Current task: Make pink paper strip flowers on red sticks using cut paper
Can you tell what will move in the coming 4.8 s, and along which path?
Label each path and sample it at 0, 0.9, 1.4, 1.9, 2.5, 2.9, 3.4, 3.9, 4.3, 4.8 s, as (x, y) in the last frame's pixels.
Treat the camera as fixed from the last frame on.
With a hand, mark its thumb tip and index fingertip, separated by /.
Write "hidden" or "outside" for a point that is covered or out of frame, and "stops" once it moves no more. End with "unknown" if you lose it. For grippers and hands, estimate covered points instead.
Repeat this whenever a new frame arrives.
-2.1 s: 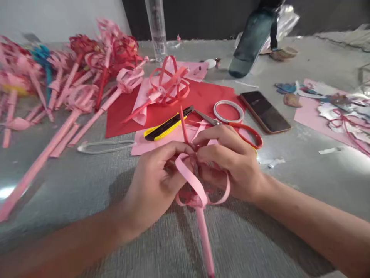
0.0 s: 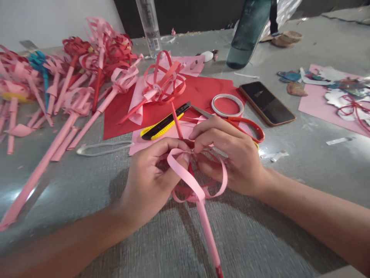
left hand: (186, 154)/(190, 154) (187, 153)/(188, 155) (186, 153)/(187, 154) (186, 153)/(187, 153) (190, 152)/(190, 152) (187, 150)/(190, 150) (187, 152)/(191, 151) (192, 152)/(195, 154) stops

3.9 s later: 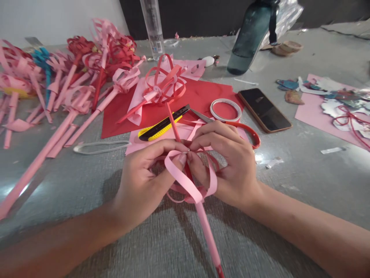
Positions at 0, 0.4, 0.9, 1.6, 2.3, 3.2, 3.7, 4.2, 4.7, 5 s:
right hand: (192, 154)/(193, 157) (192, 157)/(193, 157) (192, 156)/(191, 157) (188, 154)/(188, 154) (190, 154)/(191, 154) (191, 154)/(191, 156) (193, 154)/(192, 158) (192, 154)/(193, 156) (192, 151)/(186, 154) (192, 152)/(187, 156)

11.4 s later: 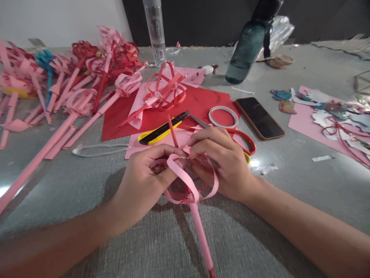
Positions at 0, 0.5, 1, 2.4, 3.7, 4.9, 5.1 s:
pink paper strip flower on red stick: (190, 188) (186, 188) (189, 186) (199, 186) (192, 191) stops

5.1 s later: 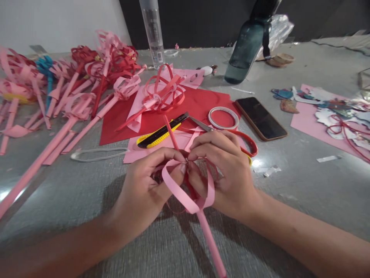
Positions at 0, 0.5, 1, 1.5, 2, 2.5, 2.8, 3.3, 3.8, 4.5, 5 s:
pink paper strip flower on red stick: (194, 196) (196, 197) (193, 194) (194, 194) (193, 194) (194, 194) (192, 197) (184, 186) (188, 184) (194, 191) (190, 193)
left hand: (185, 164)/(185, 166) (186, 166)/(186, 168) (182, 164)/(184, 166) (183, 165)/(186, 166) (183, 165)/(186, 166) (182, 165)/(186, 167) (183, 166)/(184, 169) (177, 156)/(172, 158) (180, 157)/(173, 142) (179, 164)/(173, 146) (178, 162)/(176, 153)
right hand: (192, 165)/(192, 166) (192, 164)/(191, 165) (192, 162)/(190, 163) (192, 162)/(190, 164) (192, 161)/(190, 164) (189, 160)/(190, 163) (193, 161)/(190, 165) (197, 157)/(203, 160) (182, 166)/(197, 153) (191, 171)/(193, 166) (189, 167)/(193, 171)

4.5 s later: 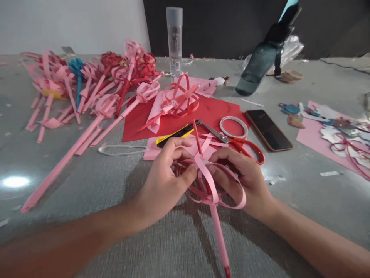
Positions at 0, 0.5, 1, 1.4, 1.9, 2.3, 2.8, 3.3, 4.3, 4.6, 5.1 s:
pink paper strip flower on red stick: (210, 189) (207, 191) (211, 174) (211, 171) (211, 180) (205, 191) (200, 187) (202, 195) (208, 204) stops
left hand: (197, 165)/(193, 148) (197, 163)/(196, 155) (187, 151)/(192, 147) (181, 153)/(189, 151) (204, 165)/(199, 159) (206, 164)/(195, 168) (198, 161)/(194, 168) (207, 167)/(184, 180) (214, 175)/(202, 180) (211, 173)/(201, 179) (210, 174)/(197, 179)
right hand: (207, 172)/(210, 168) (207, 168)/(208, 172) (216, 156)/(216, 160) (216, 151)/(213, 154) (213, 151)/(207, 157) (201, 172)/(207, 161) (227, 166)/(214, 166) (211, 167)/(208, 173) (213, 172)/(207, 176) (212, 169)/(209, 170) (212, 170)/(210, 172)

